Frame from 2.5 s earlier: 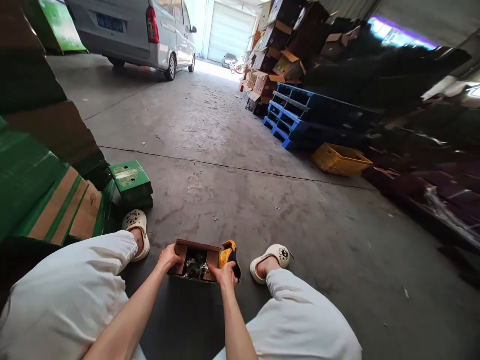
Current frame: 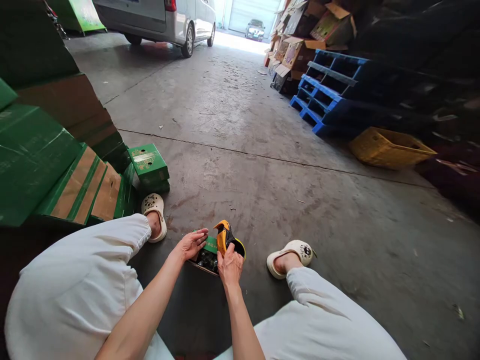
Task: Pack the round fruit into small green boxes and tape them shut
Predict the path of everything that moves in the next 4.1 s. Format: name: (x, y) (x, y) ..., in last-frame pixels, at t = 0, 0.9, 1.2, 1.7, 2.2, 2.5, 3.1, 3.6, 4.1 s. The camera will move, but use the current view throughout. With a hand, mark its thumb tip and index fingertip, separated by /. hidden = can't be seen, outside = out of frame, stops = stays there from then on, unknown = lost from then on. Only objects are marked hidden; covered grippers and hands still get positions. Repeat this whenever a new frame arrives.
small green cardboard box: (208, 255) (204, 251) (206, 248) (208, 245) (217, 247) (211, 247) (208, 253) (204, 253) (209, 254)
yellow tape dispenser: (228, 240) (228, 239) (230, 237) (230, 236) (251, 226) (237, 231) (231, 230) (232, 228) (229, 224)
left hand: (204, 235)/(205, 230) (205, 278)/(211, 258) (208, 270)/(212, 255) (214, 263)/(212, 255) (216, 254)/(213, 248) (217, 254)/(212, 247) (213, 254)/(216, 236) (210, 276)/(217, 240) (209, 272)/(215, 240)
right hand: (221, 252)/(226, 248) (221, 251)/(226, 247) (222, 248)/(228, 245) (223, 246)/(228, 245) (242, 233)/(250, 234) (229, 238)/(236, 236) (222, 237)/(227, 234) (224, 236)/(228, 236) (225, 230)/(230, 233)

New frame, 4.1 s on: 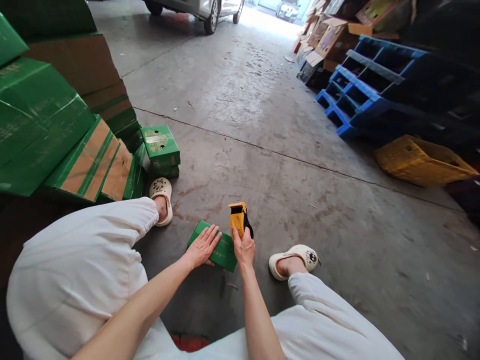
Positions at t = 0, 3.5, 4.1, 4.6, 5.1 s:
yellow tape dispenser: (239, 221) (181, 224) (195, 227) (206, 233) (213, 242)
right hand: (234, 226)/(238, 229) (166, 219)/(170, 217) (183, 225)/(186, 223) (192, 221)/(198, 228) (207, 241)/(205, 236)

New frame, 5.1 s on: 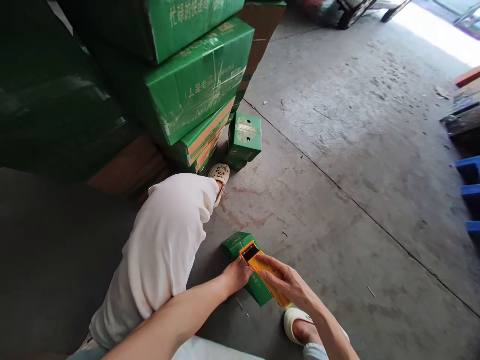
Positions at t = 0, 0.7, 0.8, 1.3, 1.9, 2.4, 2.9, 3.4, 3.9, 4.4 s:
small green cardboard box: (248, 268) (250, 270) (250, 270) (253, 276) (255, 279) (255, 276) (255, 276) (253, 277) stops
yellow tape dispenser: (265, 273) (270, 280) (271, 278) (270, 285) (273, 289) (300, 332) (296, 333) (292, 333) outside (309, 357)
left hand: (247, 270)/(257, 264) (245, 275)/(252, 271) (245, 276)/(252, 273) (238, 271)/(237, 276) (233, 271)/(263, 251) (235, 271)/(261, 255) (235, 273)/(264, 258) (243, 287)/(271, 275) (243, 288)/(271, 276) (241, 291)/(276, 292)
right hand: (263, 271)/(255, 257) (266, 274)/(258, 261) (266, 273)/(259, 261) (264, 277)/(258, 263) (272, 291)/(263, 272) (295, 331)/(281, 305) unknown

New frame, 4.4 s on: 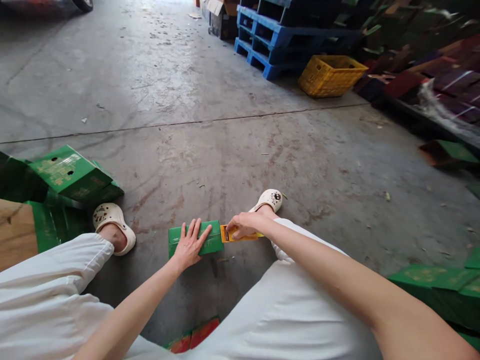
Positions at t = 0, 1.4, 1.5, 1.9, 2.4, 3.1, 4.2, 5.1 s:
small green cardboard box: (196, 239) (166, 243) (168, 242) (167, 242) (170, 237) stops
yellow tape dispenser: (240, 233) (204, 234) (206, 236) (212, 224) (207, 223) hidden (182, 245) (184, 244)
left hand: (201, 254)/(211, 225) (183, 250)/(190, 222) (183, 249)/(190, 221) (182, 249)/(189, 222) (168, 255)/(171, 222) (161, 221)/(164, 217) (173, 233)/(175, 235) (172, 239)/(179, 236)
right hand: (237, 240)/(228, 234) (206, 239)/(201, 232) (202, 242)/(198, 235) (203, 230)/(201, 227) (205, 232)/(201, 226) unknown

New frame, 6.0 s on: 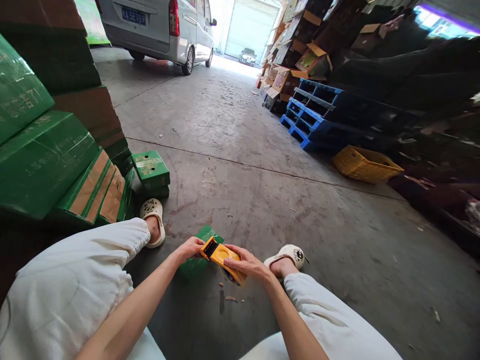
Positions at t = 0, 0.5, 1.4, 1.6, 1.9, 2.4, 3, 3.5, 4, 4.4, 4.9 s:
yellow tape dispenser: (223, 259) (222, 263) (221, 259) (218, 258) (216, 256) (218, 259) (219, 264) (220, 267) (221, 269) (220, 268) (234, 274)
left hand: (213, 249)/(209, 253) (215, 245)/(211, 250) (185, 222)/(183, 227) (187, 223)/(185, 229) (185, 223)/(184, 228) (186, 229)/(186, 234) (192, 239)/(191, 237) (198, 232)/(199, 242) (195, 265)/(197, 237) (197, 269)/(195, 239) (192, 260)/(188, 231)
right hand: (224, 261)/(220, 251) (220, 261)/(225, 273) (217, 253)/(226, 267) (215, 251)/(223, 265) (212, 250)/(221, 263) (213, 252)/(221, 268) unknown

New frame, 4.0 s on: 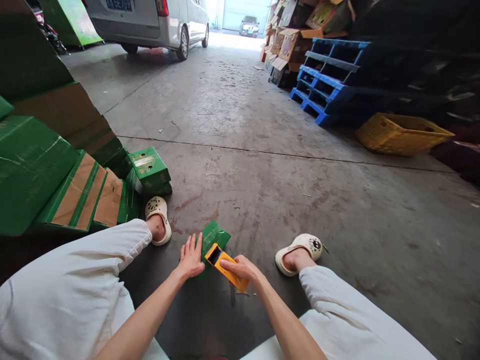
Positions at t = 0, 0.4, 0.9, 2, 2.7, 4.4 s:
small green cardboard box: (209, 246) (206, 246) (201, 239) (211, 250) (210, 247) (195, 223)
yellow tape dispenser: (227, 267) (224, 266) (239, 274) (238, 263) (224, 260) hidden
left hand: (200, 262)/(201, 234) (203, 266)/(199, 236) (197, 257)/(192, 228) (210, 246)/(201, 230) (210, 274)/(201, 244) (190, 242)/(188, 217)
right hand: (221, 262)/(230, 274) (219, 261)/(228, 276) (233, 269)/(244, 282) (230, 261)/(242, 271) (218, 256)/(228, 260) unknown

